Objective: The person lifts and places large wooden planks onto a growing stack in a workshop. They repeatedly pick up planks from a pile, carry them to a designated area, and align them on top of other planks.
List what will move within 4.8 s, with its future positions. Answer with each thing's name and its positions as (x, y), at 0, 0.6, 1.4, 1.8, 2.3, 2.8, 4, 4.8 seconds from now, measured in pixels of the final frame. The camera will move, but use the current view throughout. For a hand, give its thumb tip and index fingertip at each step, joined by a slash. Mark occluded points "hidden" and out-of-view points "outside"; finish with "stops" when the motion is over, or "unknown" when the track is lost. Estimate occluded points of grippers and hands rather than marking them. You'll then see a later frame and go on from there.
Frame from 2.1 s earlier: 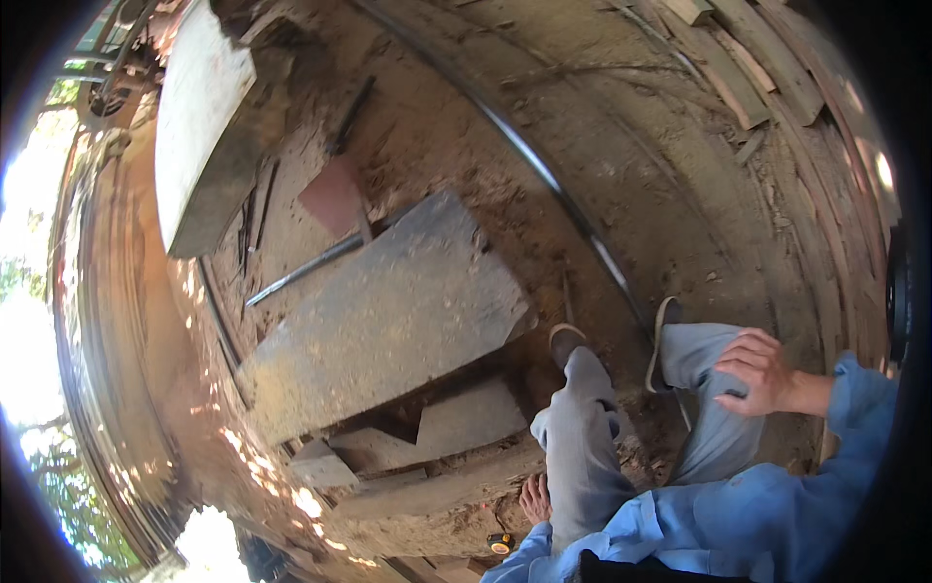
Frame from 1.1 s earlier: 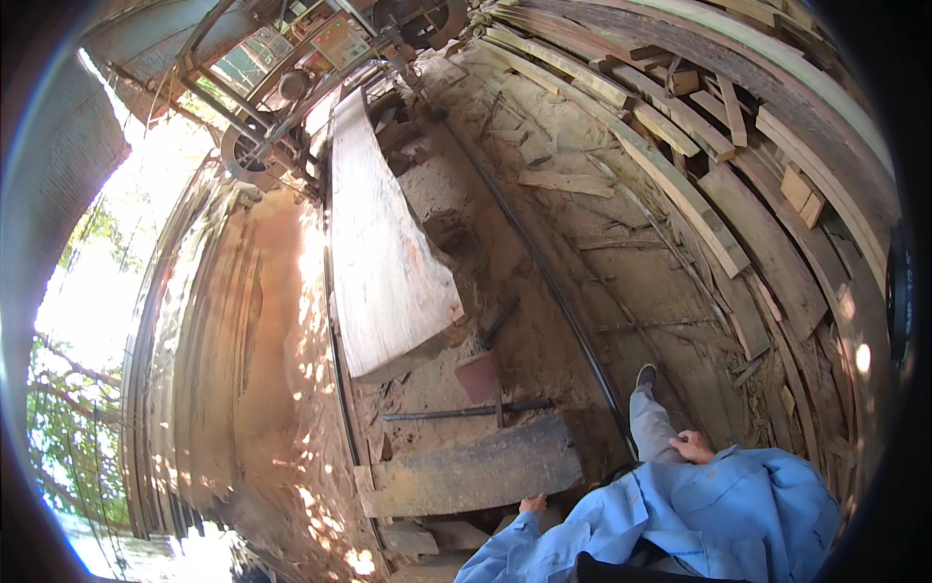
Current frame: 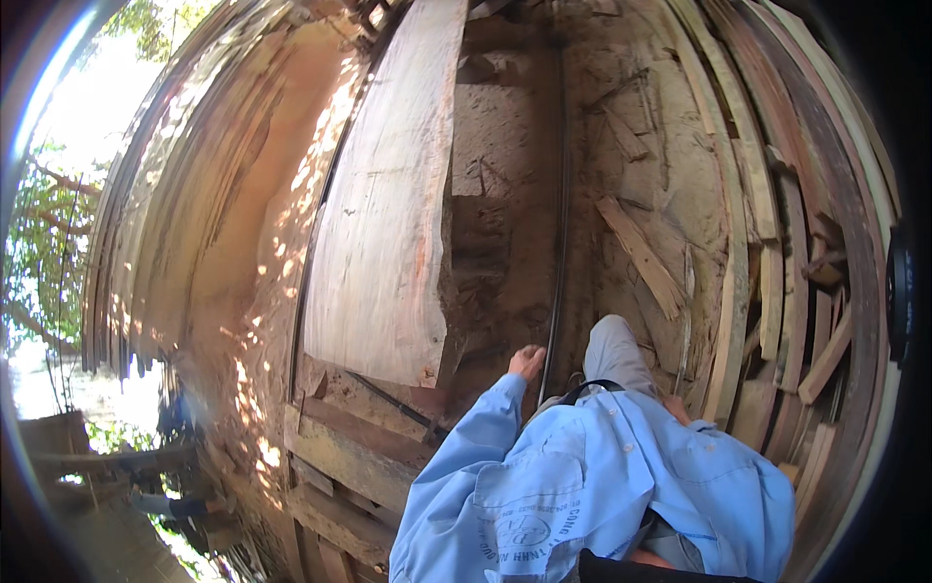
left hand: (541, 354)/(541, 353) (511, 273)/(507, 282) (469, 114)/(473, 124) (482, 117)/(479, 128) (475, 90)/(476, 99) (471, 98)/(475, 107) (494, 102)/(494, 113) (495, 88)/(497, 100)
right hand: (653, 402)/(657, 402) (598, 161)/(603, 165) (580, 127)/(580, 130) (548, 59)/(552, 65) (519, 44)/(525, 50) (524, 45)/(530, 50) (534, 50)/(539, 56) (534, 48)/(538, 53)

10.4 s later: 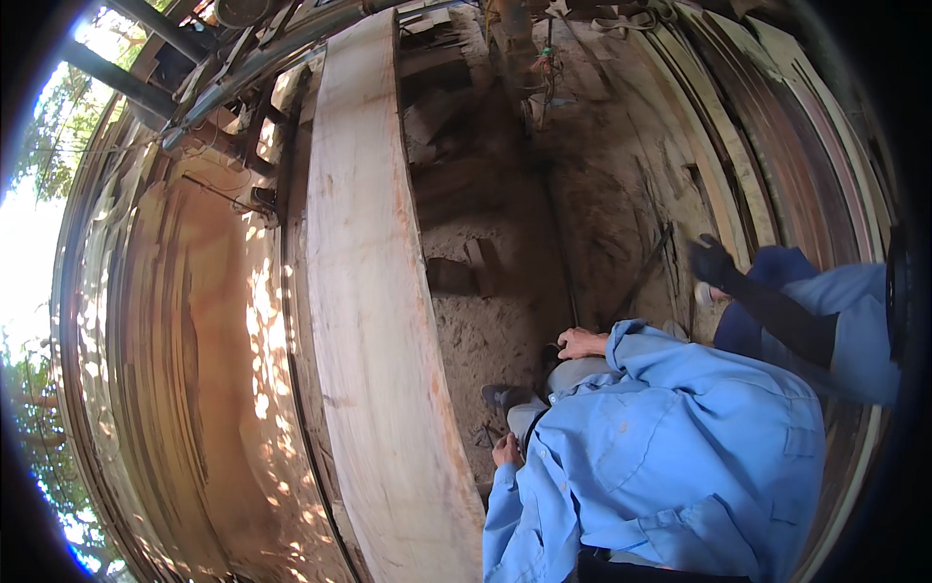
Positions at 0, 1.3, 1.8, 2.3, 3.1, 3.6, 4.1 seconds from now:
left hand: (511, 431)/(510, 435) (513, 427)/(512, 430) (513, 426)/(512, 429) (511, 420)/(508, 425) (498, 355)/(498, 367) (481, 340)/(485, 344) (531, 323)/(536, 327)
right hand: (560, 356)/(560, 342) (563, 350)/(563, 339) (564, 350)/(565, 339) (572, 345)/(574, 335) (523, 107)/(528, 109) outside outside

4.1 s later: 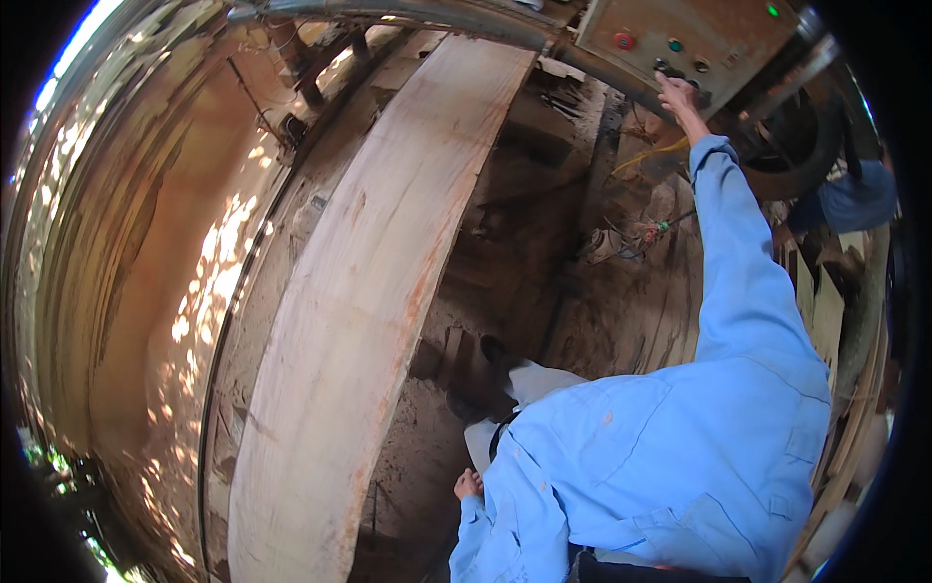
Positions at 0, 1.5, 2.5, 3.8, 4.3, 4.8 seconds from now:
left hand: (466, 466)/(468, 468) (486, 434)/(492, 434) (489, 438)/(494, 438) (485, 438)/(490, 438) (487, 440)/(492, 440) (483, 476)/(485, 478)
right hand: (654, 74)/(663, 81) (658, 55)/(661, 62) (658, 56)/(660, 66) (657, 55)/(661, 67) (657, 52)/(663, 64) (631, 75)/(641, 79)

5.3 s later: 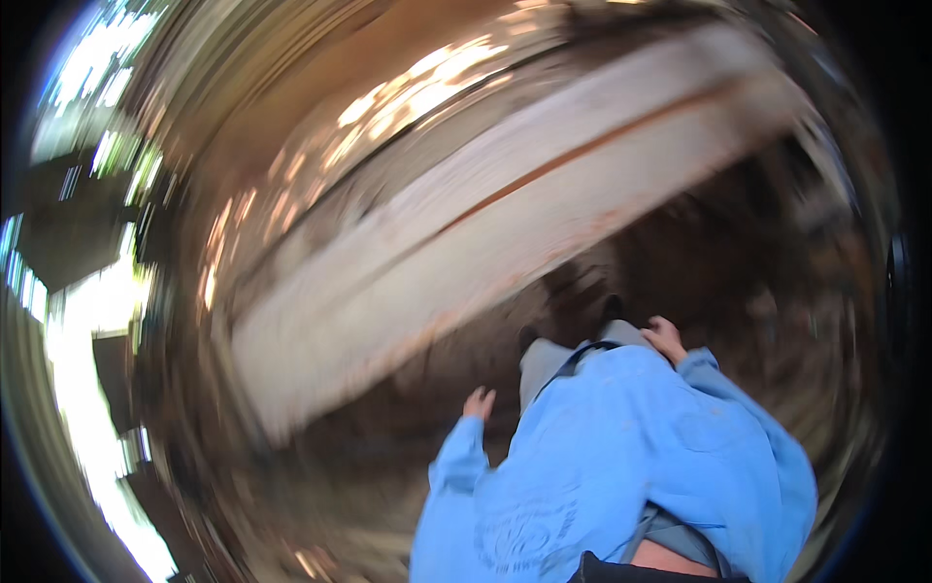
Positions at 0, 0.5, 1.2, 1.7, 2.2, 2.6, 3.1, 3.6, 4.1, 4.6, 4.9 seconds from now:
left hand: (494, 390)/(482, 387) (439, 326)/(438, 328) (417, 427)/(417, 427) (397, 456)/(394, 461) (340, 500)/(346, 507) (294, 491)/(297, 494) (277, 452)/(278, 457) (283, 429)/(290, 436) (279, 445)/(282, 446) (278, 439)/(285, 441) (277, 453)/(287, 455)
right hand: (647, 327)/(656, 317) (609, 392)/(619, 390) (537, 486)/(542, 485) (509, 469)/(513, 473) (405, 472)/(414, 468) (370, 450)/(378, 449) (311, 441)/(331, 437) (301, 435)/(315, 439) (301, 435)/(310, 438) (297, 439)/(308, 442) (290, 453)/(303, 456)

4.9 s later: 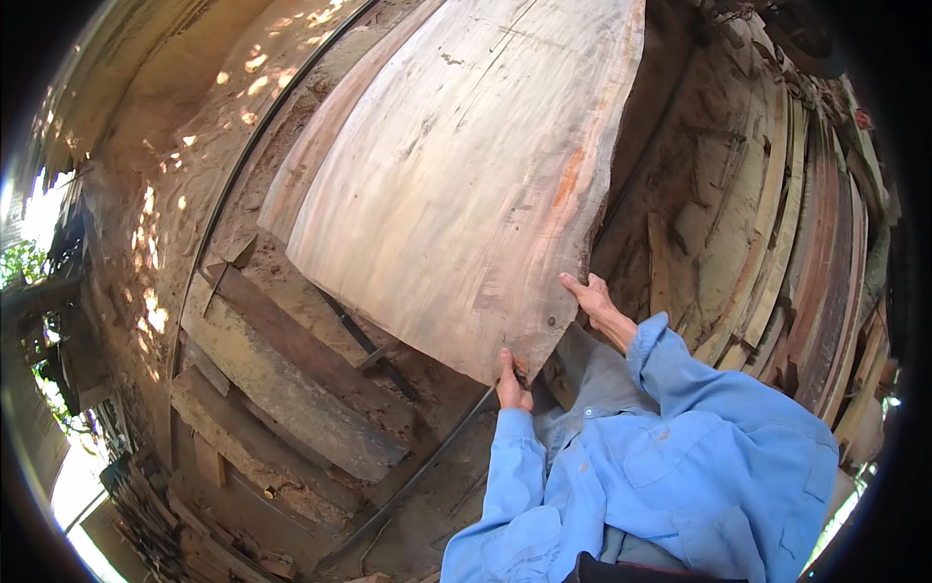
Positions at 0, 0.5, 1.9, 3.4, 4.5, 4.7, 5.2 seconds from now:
wide pale live-edge wooden plank: (488, 124) (488, 124) (468, 137) (541, 319) (529, 293) stops
left hand: (502, 353)/(511, 350) (467, 403)/(470, 403) (301, 268)/(304, 269) (343, 366)/(350, 373) (335, 369)/(336, 372) (332, 365)/(333, 368) (327, 370)/(321, 366)
right hand: (563, 276)/(575, 278) (543, 294)/(555, 292) (545, 306)/(553, 320) (586, 403)/(574, 417) (552, 378)/(538, 384) (557, 385)/(541, 393) (555, 386)/(543, 390)

